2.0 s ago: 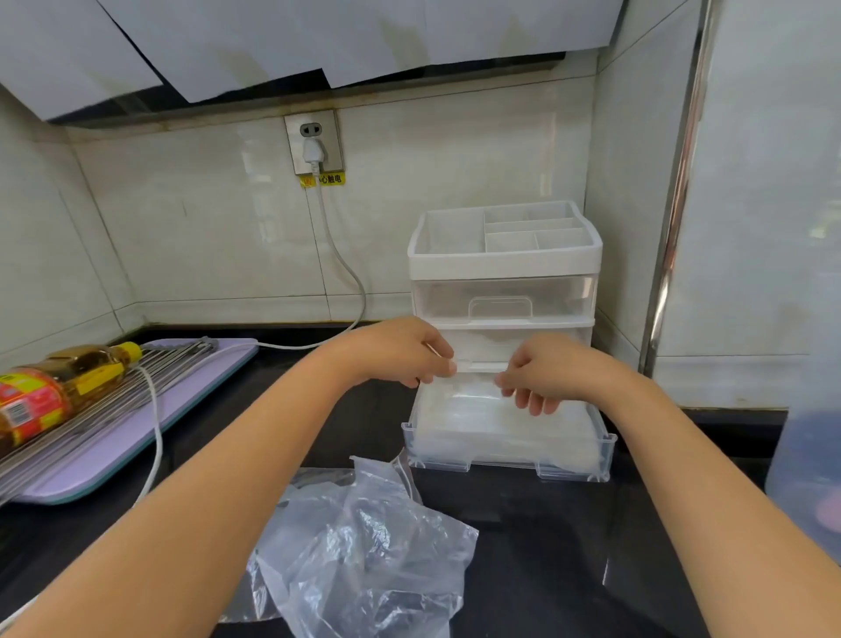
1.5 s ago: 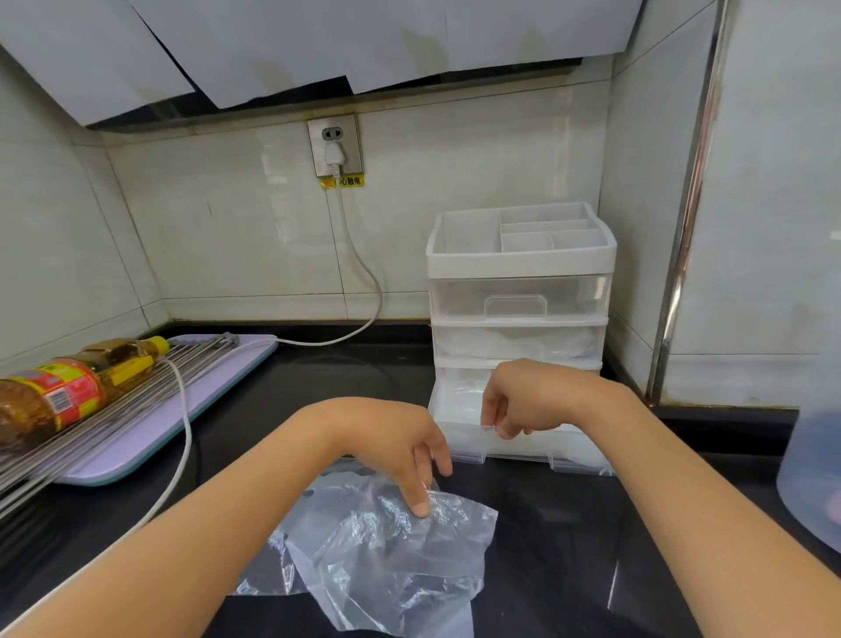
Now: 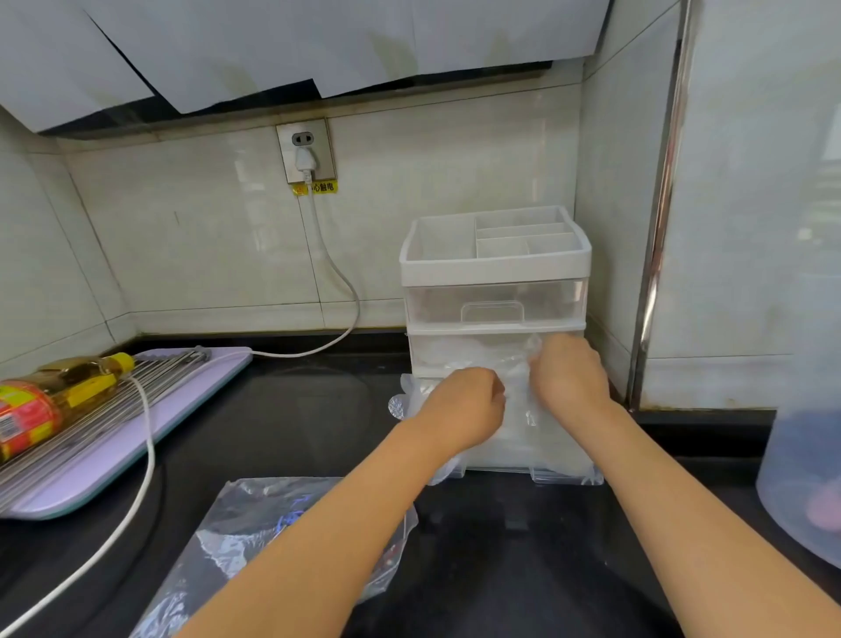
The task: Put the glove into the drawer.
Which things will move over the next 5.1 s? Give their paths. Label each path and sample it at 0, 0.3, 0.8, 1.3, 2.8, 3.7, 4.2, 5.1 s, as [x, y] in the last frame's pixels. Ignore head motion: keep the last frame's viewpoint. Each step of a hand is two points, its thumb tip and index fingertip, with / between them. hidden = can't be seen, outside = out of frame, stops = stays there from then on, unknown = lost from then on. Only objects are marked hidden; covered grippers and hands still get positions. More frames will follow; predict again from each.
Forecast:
translucent disposable plastic glove: [510, 410] [515, 416] [509, 409] [498, 408] [488, 406] [488, 406] hidden hidden
clear plastic drawer: [510, 445] [510, 445] [510, 445] [510, 445] [510, 445] [495, 422] [494, 404] [492, 397]
left hand: [496, 393]/[500, 392] [498, 429]/[492, 394] [491, 435]/[496, 416] [496, 440]/[478, 418] [388, 413]/[386, 415] [434, 445]/[421, 435] [433, 412]/[402, 393] [450, 381]/[446, 364]
right hand: [552, 360]/[545, 367] [552, 377]/[551, 375] [493, 419]/[488, 423] [494, 444]/[517, 415] [532, 406]/[589, 415] [569, 432]/[586, 446] [549, 429]/[549, 412] [536, 418]/[532, 394]

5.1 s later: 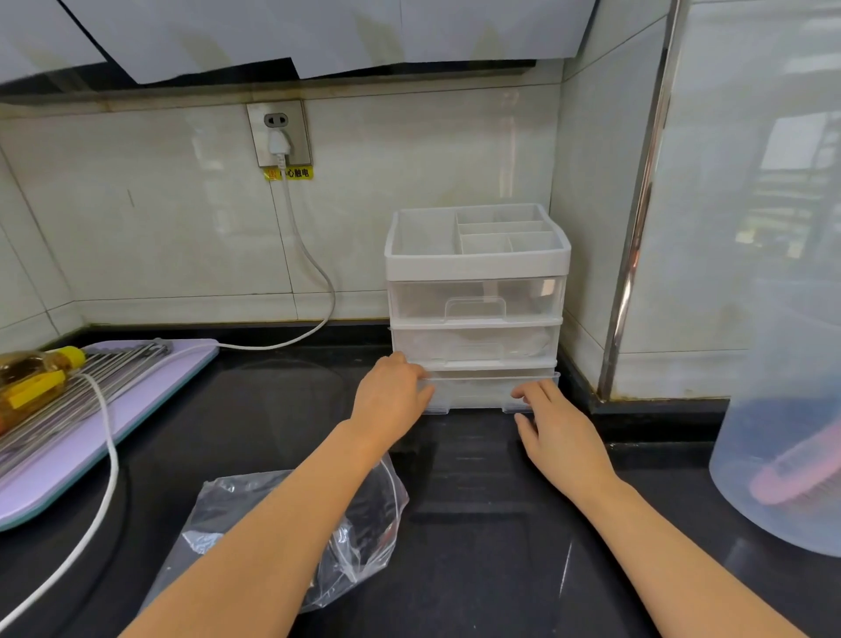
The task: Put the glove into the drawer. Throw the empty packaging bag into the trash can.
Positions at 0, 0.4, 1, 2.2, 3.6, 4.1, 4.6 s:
clear packaging bag with blue writing: [279, 539] [279, 539] [279, 539] [279, 539] [360, 539] [413, 521] [423, 527]
left hand: [433, 376]/[428, 358] [440, 381]/[445, 351] [436, 382]/[401, 383] [414, 378]/[394, 376] [332, 526]/[342, 476] [362, 493]/[365, 445] [385, 516]/[363, 454]
right hand: [515, 410]/[511, 387] [514, 406]/[511, 384] [512, 405]/[510, 382] [518, 402]/[510, 379] [455, 554]/[456, 588] [415, 501]/[429, 460] [451, 487]/[476, 447]

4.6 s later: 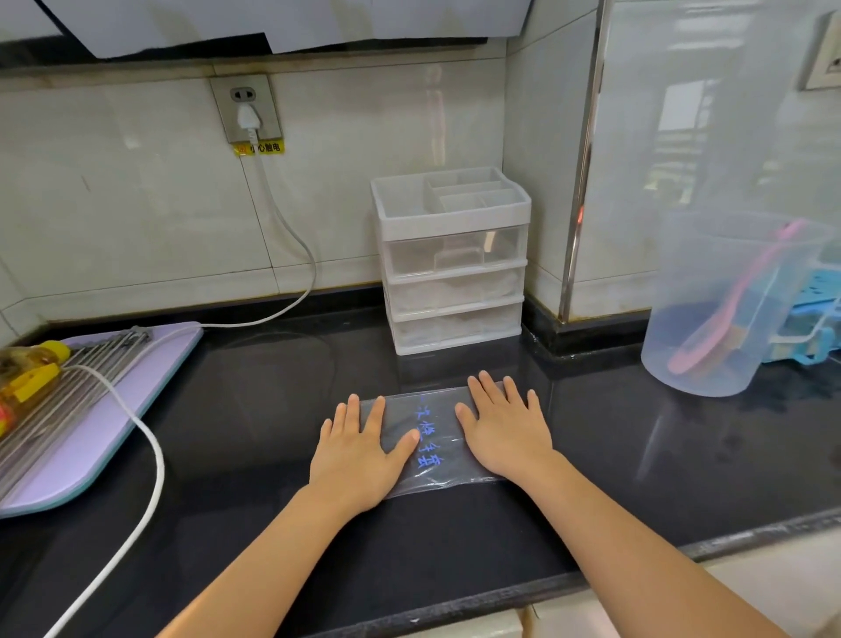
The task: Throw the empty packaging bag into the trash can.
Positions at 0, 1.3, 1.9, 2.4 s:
clear packaging bag with blue writing: [440, 438] outside outside outside
left hand: [413, 430]/[381, 391] outside outside outside
right hand: [461, 402]/[473, 371] outside outside outside

